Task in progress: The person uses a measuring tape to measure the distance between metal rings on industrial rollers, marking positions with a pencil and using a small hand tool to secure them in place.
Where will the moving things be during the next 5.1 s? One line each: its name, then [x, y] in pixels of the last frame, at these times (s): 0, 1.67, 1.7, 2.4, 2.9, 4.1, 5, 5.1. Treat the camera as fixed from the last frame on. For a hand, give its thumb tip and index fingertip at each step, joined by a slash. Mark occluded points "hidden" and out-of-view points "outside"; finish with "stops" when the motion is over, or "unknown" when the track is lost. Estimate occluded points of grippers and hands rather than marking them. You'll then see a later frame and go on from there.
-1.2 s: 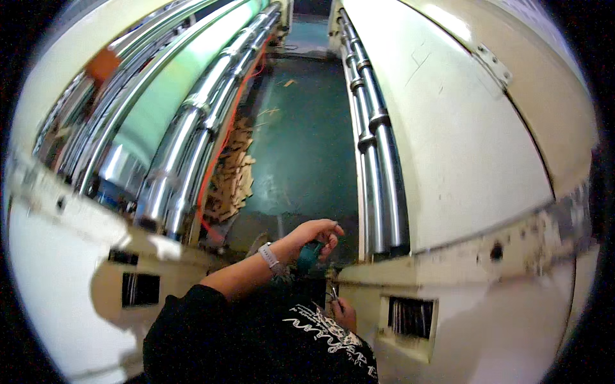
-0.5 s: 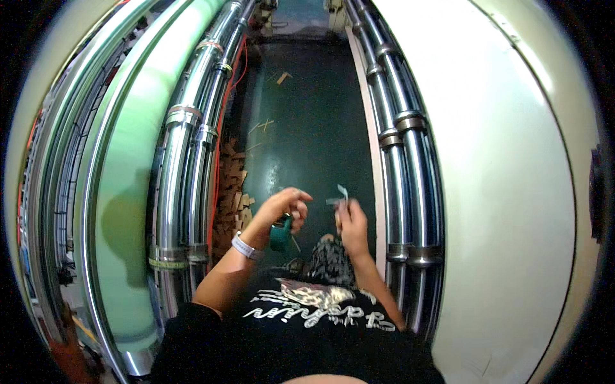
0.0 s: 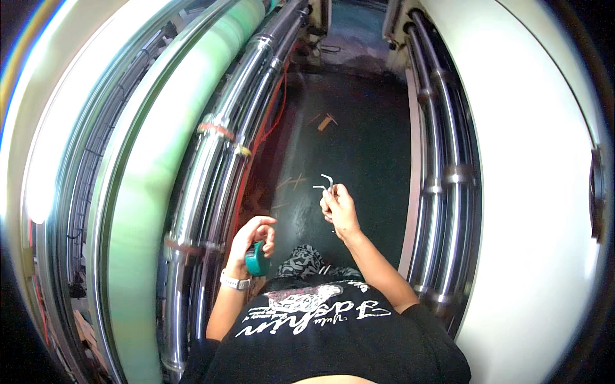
green tape measure: [256, 261] [289, 118] [289, 119] [300, 109] [298, 113] [287, 112] [295, 112] [298, 111]
metal hex keys: [326, 184] [268, 95] [268, 95] [281, 78] [273, 86] [271, 83] [264, 83] [262, 85]
left hand: [258, 220]/[272, 222] [263, 108]/[272, 110] [263, 108]/[273, 110] [276, 101]/[284, 103] [275, 105]/[283, 109] [268, 103]/[275, 109] [274, 103]/[280, 108] [276, 103]/[282, 108]
right hand: [325, 192]/[329, 196] [265, 81]/[266, 85] [265, 81]/[265, 86] [281, 79]/[283, 85] [271, 87]/[272, 92] [267, 80]/[266, 84] [258, 81]/[256, 82] [258, 82]/[255, 82]

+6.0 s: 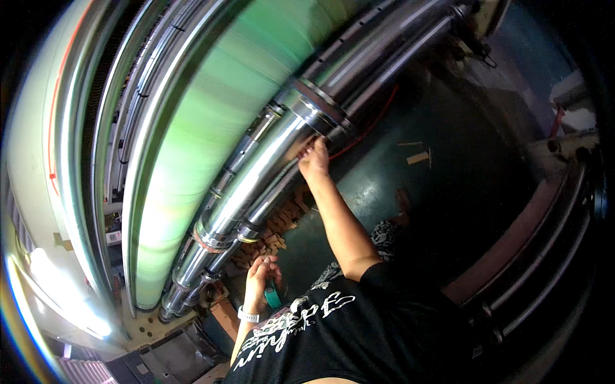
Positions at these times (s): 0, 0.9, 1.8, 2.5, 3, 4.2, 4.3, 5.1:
green tape measure: [272, 296] [281, 275] [289, 297] [251, 270] [251, 256] [250, 259] stops
metal hex keys: [309, 146] [337, 152] [279, 260] [344, 132] [348, 177] [345, 184] stops
left hand: [268, 259]/[276, 260] [279, 237]/[288, 238] [288, 264]/[276, 247] [250, 252]/[251, 254] [245, 239]/[245, 239] [244, 243]/[246, 242] stops
right hand: [322, 133]/[311, 135] [339, 154]/[339, 166] [286, 273]/[278, 264] [333, 140]/[336, 141] [332, 150]/[340, 160] [338, 150]/[331, 159] [336, 151]/[331, 162] [336, 153]/[332, 164]

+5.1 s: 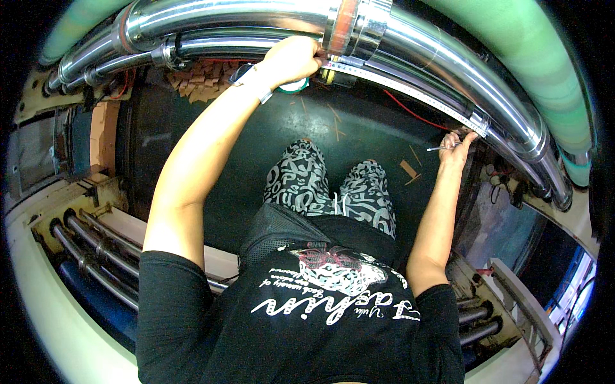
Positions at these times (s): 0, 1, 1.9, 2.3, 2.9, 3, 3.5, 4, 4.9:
green tape measure: [293, 84] [283, 91] [287, 89] [286, 86] [287, 86] [287, 85] [284, 83] [280, 81] [229, 148]
metal hex keys: [444, 147] [453, 161] [474, 152] [477, 150] [475, 151] [473, 153] [456, 169] [449, 161] [459, 127]
left hand: [324, 62]/[318, 58] [314, 67]/[307, 63] [318, 62]/[307, 58] [315, 61]/[306, 56] [322, 61]/[312, 58] [322, 61]/[312, 58] [329, 61]/[314, 54] [321, 64]/[295, 52] [261, 129]/[247, 129]
right hand: [478, 135]/[461, 129] [485, 138]/[469, 144] [486, 135]/[486, 136] [487, 134]/[488, 138] [487, 134]/[485, 136] [487, 135]/[485, 137] [479, 157]/[467, 150] [471, 144]/[458, 142] [464, 134]/[467, 133]

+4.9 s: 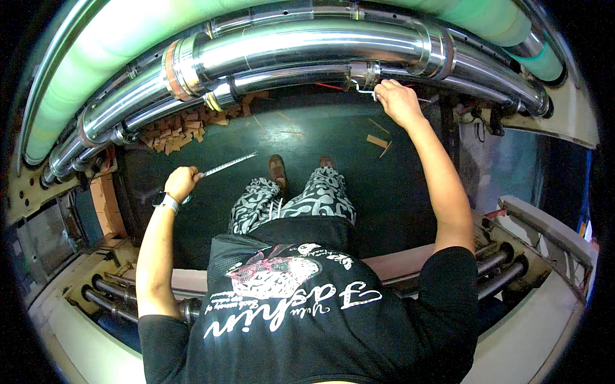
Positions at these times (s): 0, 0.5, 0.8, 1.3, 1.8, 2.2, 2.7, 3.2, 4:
green tape measure: [184, 198] [185, 211] [182, 211] [184, 189] [174, 203] [169, 205] [186, 174] [262, 160] [406, 112]
metal hex keys: [370, 92] [363, 97] [358, 95] [355, 93] [353, 93] [340, 101] [356, 100] [425, 84] [421, 82]
left hand: [203, 175]/[194, 178] [203, 187]/[194, 192] [198, 186]/[189, 192] [206, 157]/[197, 166] [191, 173]/[181, 180] [184, 176]/[175, 183] [208, 145]/[197, 150] [291, 126]/[277, 133] [409, 81]/[409, 82]
right hand: [378, 96]/[382, 94] [356, 98]/[350, 107] [357, 96]/[344, 97] [358, 95]/[343, 97] [356, 94]/[341, 98] [362, 93]/[346, 96] [360, 103]/[345, 108] [422, 86]/[425, 86] [424, 83]/[427, 77]

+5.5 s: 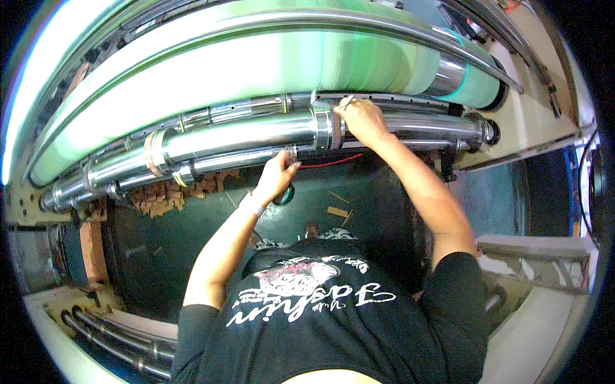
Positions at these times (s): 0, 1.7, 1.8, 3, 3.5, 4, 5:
green tape measure: [283, 195] hidden hidden hidden [229, 216] [195, 274] [158, 270]
metal hex keys: [338, 101] [276, 94] [275, 94] [291, 93] [296, 149] [298, 153] [291, 184]
large steel ring with brown band: [328, 128] [287, 135] stops
left hand: [298, 163]/[292, 157] [277, 145]/[274, 110] [278, 145]/[275, 109] [277, 147]/[272, 106] [245, 196]/[235, 176] [203, 257]/[196, 255] [160, 251]/[155, 247]
right hand: [336, 112]/[342, 111] [279, 100]/[287, 100] [279, 100]/[287, 100] [300, 107]/[299, 103] [306, 150]/[311, 148] [309, 157]/[317, 157] [291, 189]/[292, 197]

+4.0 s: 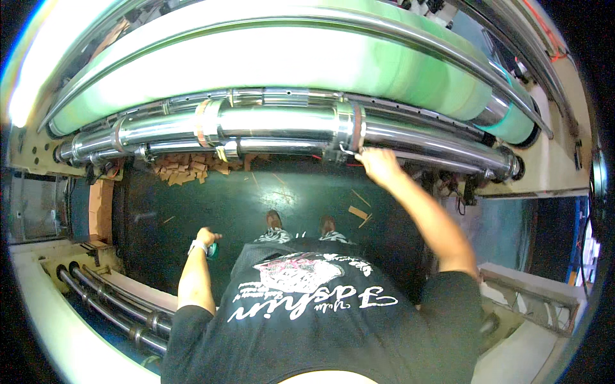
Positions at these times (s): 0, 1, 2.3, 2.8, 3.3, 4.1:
green tape measure: [211, 251] [176, 242] [159, 172] [160, 170] [163, 167] [148, 169]
metal hex keys: [350, 152] [334, 180] [166, 152] stops
left hand: [223, 235]/[216, 232] [182, 223]/[177, 217] [157, 153]/[160, 152] [158, 152]/[161, 149] [160, 151]/[161, 148] [145, 151]/[147, 149]
right hand: [360, 158]/[366, 160] [333, 185]/[332, 192] [165, 155]/[171, 155] [163, 157]/[168, 155] [167, 152]/[172, 150] [162, 151]/[167, 150]

